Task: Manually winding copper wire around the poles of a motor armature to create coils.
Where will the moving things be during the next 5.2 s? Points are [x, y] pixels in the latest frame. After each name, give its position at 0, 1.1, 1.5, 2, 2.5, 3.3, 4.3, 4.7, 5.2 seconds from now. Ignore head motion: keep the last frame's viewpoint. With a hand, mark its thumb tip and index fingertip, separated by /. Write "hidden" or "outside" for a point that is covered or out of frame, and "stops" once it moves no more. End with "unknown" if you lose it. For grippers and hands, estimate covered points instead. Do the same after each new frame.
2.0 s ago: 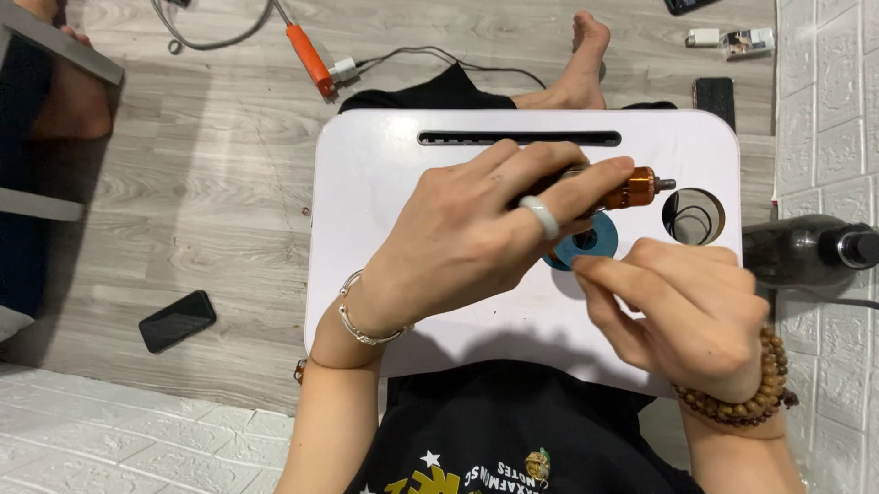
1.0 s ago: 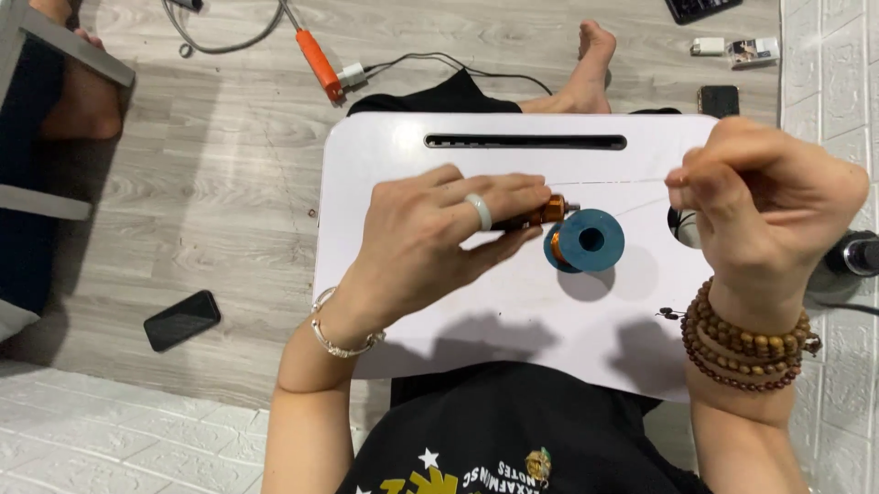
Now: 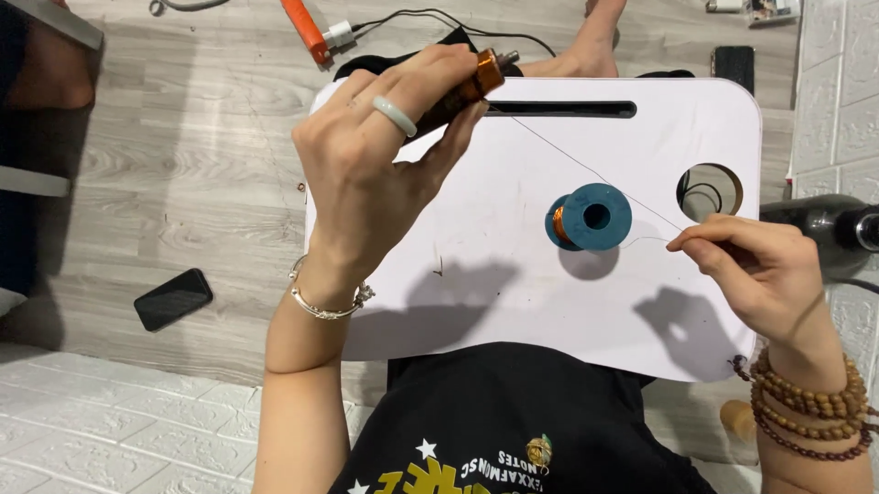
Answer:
motor armature with copper windings: [446, 99] [423, 123] [383, 128] [477, 118] [441, 223] [422, 192] [410, 197] [394, 192] [398, 204]
blue spool of copper wire: [589, 218] [589, 218] [589, 218] [589, 218] [589, 218] [570, 228] [566, 201] [563, 202] [553, 208]
thin copper wire strand: [625, 191] [512, 193] [473, 147] hidden hidden [491, 201] [487, 191] [481, 191] [475, 201]
left hand: [476, 85]/[471, 61] [446, 120]/[442, 94] [408, 125]/[400, 101] [507, 120]/[502, 96] [472, 231]/[472, 203] [438, 187]/[433, 163] [425, 177]/[430, 161] [378, 152]/[411, 154] [413, 166]/[409, 183]
right hand: [692, 244]/[680, 247] [573, 276]/[581, 264] [507, 174]/[521, 172] [604, 170]/[609, 176] [588, 274]/[600, 278] [572, 262]/[593, 238] [588, 240]/[603, 192] [587, 210]/[602, 196] [584, 226]/[603, 227]

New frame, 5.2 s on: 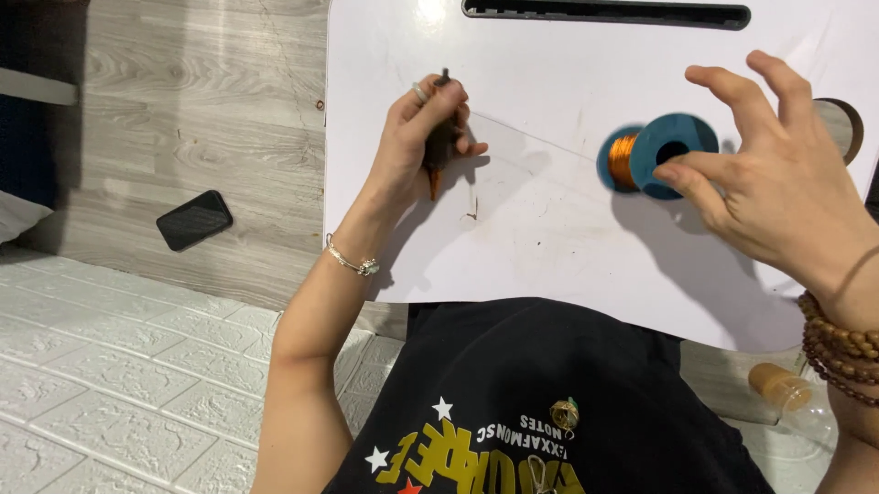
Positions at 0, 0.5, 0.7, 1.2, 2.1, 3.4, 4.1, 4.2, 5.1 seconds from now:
motor armature with copper windings: [439, 137] [442, 137] [434, 133] [441, 135] [462, 142] [483, 151] [490, 148] [491, 158] [481, 144]
blue spool of copper wire: [658, 156] [676, 135] [669, 132] [673, 144] [682, 132] [671, 136] [644, 133] [632, 150] [635, 135]
thin copper wire strand: [536, 139] [536, 131] [536, 127] [542, 133] [559, 133] [560, 142] [552, 137] hidden hidden
left hand: [463, 89]/[455, 110] [434, 74]/[470, 95] [456, 88]/[460, 89] [462, 95]/[460, 94] [466, 96]/[494, 101] [493, 117]/[512, 121] [499, 124]/[512, 113] [513, 136]/[517, 129] [475, 108]/[494, 106]
right hand: [665, 177]/[685, 178] [672, 141]/[700, 136] [645, 169]/[682, 150] [684, 154]/[691, 162] [666, 142]/[680, 144] [632, 141]/[656, 142] [607, 161]/[640, 164] [612, 174]/[633, 165] [580, 183]/[620, 158]

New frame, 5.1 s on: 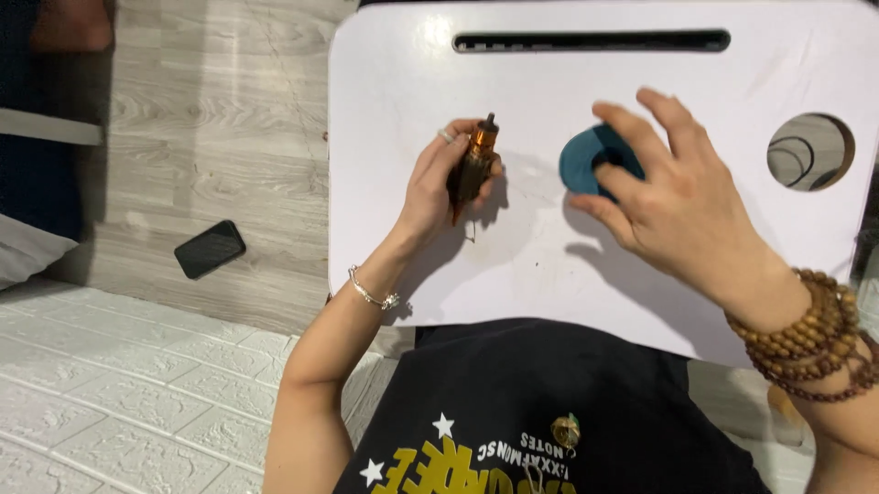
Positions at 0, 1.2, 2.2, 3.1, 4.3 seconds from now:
blue spool of copper wire: [600, 163] [614, 181] [608, 189] [606, 183] [640, 160]
left hand: [465, 136]/[484, 132] [480, 147]/[496, 139] [482, 149]/[492, 135] [488, 141]/[483, 137] [481, 131]/[480, 150]
right hand: [569, 204]/[607, 178] [592, 183]/[637, 186] [588, 195]/[631, 187] [576, 213]/[619, 208] [607, 189]/[670, 141]

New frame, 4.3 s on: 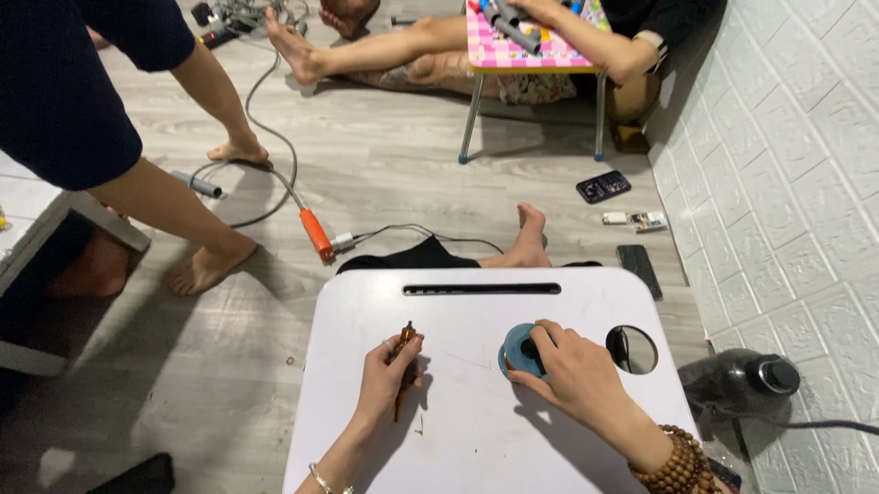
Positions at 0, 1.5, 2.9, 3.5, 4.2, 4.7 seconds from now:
motor armature with copper windings: [405, 368] [407, 385] [404, 407] [450, 454] [438, 416] [447, 385]
blue spool of copper wire: [523, 353] [524, 364] [507, 366] stops
thin copper wire strand: hidden hidden hidden [476, 443] [482, 413] [504, 401]
left hand: [421, 339]/[421, 353] [430, 351]/[429, 362] [384, 336]/[422, 349] [467, 440]/[460, 422] [440, 403]/[458, 384] [449, 375]/[474, 357]
right hand: [510, 375]/[539, 341] [522, 359]/[536, 367] [436, 395]/[435, 391] [491, 448]/[485, 445] [504, 422]/[499, 417] [520, 407]/[518, 407]

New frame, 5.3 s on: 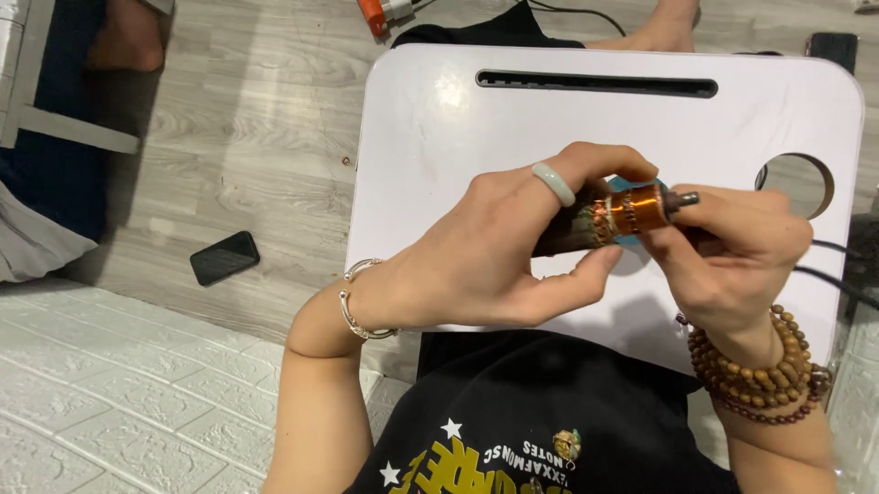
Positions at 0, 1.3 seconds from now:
motor armature with copper windings: [593, 224] [572, 157]
left hand: [611, 254]/[643, 173] [583, 153]/[610, 146]
right hand: [644, 214]/[645, 212] [614, 195]/[609, 202]

